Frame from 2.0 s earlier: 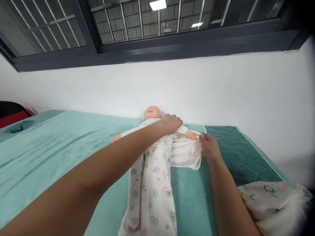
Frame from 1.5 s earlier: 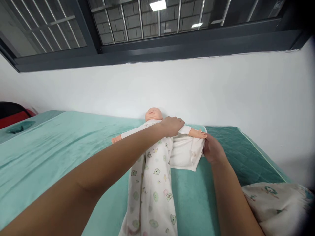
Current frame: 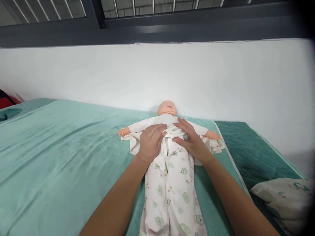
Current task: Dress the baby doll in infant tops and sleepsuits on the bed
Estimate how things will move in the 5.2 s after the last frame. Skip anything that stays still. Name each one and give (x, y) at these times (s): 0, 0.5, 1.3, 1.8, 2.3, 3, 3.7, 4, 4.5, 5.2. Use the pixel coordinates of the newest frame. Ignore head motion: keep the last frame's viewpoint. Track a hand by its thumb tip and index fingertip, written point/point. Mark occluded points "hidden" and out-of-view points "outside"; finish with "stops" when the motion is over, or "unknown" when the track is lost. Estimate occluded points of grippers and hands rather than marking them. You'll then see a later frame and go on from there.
white baby pants with green print: (171, 180) (172, 186) (172, 195) (170, 198) (170, 192) stops
left hand: (164, 133)/(168, 129) (170, 134)/(169, 131) (161, 145)/(156, 151) (151, 151)/(157, 150) (146, 148)/(156, 141) (147, 148)/(155, 139) (147, 149)/(155, 139) (148, 148)/(155, 139) (147, 149)/(155, 139) (147, 149)/(155, 142)
right hand: (174, 139)/(174, 124) (176, 139)/(181, 140) (177, 146)/(183, 147) (179, 155)/(184, 160) (189, 154)/(192, 143) (187, 144)/(186, 133) (187, 141)/(183, 135) (190, 143)/(186, 137) (191, 144)/(189, 135) (178, 160)/(183, 145)

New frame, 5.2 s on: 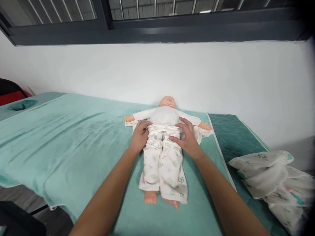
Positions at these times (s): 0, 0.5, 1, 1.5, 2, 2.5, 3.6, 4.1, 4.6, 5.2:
white baby pants with green print: (163, 159) (162, 161) (162, 163) (162, 163) (163, 166) (163, 168) (163, 166) (163, 158) (163, 153) (163, 155)
left hand: (146, 131)/(153, 125) (147, 132)/(150, 132) (147, 132)/(151, 129) (146, 133)/(151, 132) (145, 142)/(149, 141) (145, 140)/(150, 139) (146, 141)/(151, 135) (147, 135)/(153, 130) (148, 133)/(153, 130) (147, 136)/(149, 134)
right hand: (170, 138)/(175, 127) (172, 138)/(175, 137) (176, 137)/(175, 139) (177, 137)/(176, 136) (179, 138)/(176, 136) (178, 146)/(175, 144) (179, 152)/(181, 138) (177, 143)/(181, 134) (176, 139)/(180, 132) (175, 140)/(183, 141)

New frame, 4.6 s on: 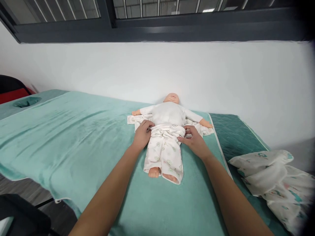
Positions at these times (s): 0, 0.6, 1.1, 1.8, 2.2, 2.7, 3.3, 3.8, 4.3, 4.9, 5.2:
white baby pants with green print: (164, 151) (165, 153) (165, 154) (165, 158) (164, 162) (165, 166) (164, 172) (158, 219) hidden hidden hidden
left hand: (150, 131)/(155, 128) (149, 134)/(151, 132) (150, 137)/(150, 135) (145, 155)/(148, 154) (145, 151)/(151, 149) (148, 163)/(153, 161) (148, 168)/(150, 170) (133, 204)/(134, 203) unknown
right hand: (178, 137)/(182, 130) (177, 138)/(184, 139) (179, 140)/(182, 141) (178, 146)/(179, 147) (175, 162)/(177, 154) (175, 161)/(176, 158) (173, 190)/(178, 174) (190, 204)/(190, 198) unknown

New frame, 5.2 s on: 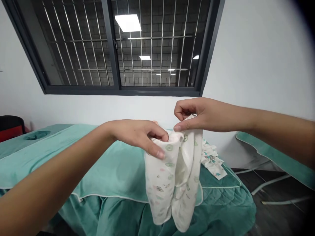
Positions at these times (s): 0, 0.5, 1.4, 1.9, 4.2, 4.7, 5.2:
baby doll: (153, 131) (153, 131) (153, 131) (153, 131) (112, 134) stops
white baby pants with green print: (175, 170) (158, 156) (137, 141) (135, 140) (137, 159) (137, 159) (147, 147)
white infant top: (170, 139) (170, 139) (170, 139) (170, 139) (170, 139) (154, 141) (155, 136)
left hand: (163, 156)/(158, 151) (146, 135)/(145, 138) (141, 135)/(135, 126) (137, 138)/(132, 130) (107, 137)/(108, 140) (127, 145)/(127, 144) (144, 145)/(146, 143)
right hand: (175, 128)/(184, 122) (155, 123)/(162, 122) (137, 120)/(143, 122) (144, 141)/(143, 142) (125, 126)/(128, 127) (156, 136)/(157, 136) (154, 128)/(152, 129)

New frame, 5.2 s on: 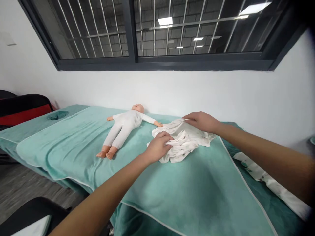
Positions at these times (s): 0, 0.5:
white baby pants with green print: (176, 148) (185, 146)
left hand: (171, 145)/(175, 142) (171, 138)/(174, 133)
right hand: (187, 120)/(182, 120) (199, 146)/(190, 133)

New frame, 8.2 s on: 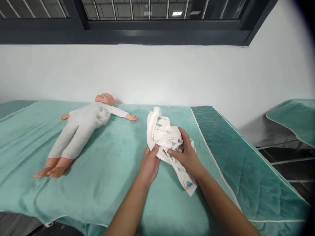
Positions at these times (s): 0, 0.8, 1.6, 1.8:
white sleepsuit with teal print: (169, 141) (169, 153) (171, 154) (169, 160)
left hand: (160, 145)/(160, 137) (142, 141)/(147, 134) (145, 142)/(148, 141) (128, 142)/(133, 151)
right hand: (169, 151)/(176, 130) (202, 141)/(200, 137) (195, 143)/(199, 138) (195, 143)/(201, 136)

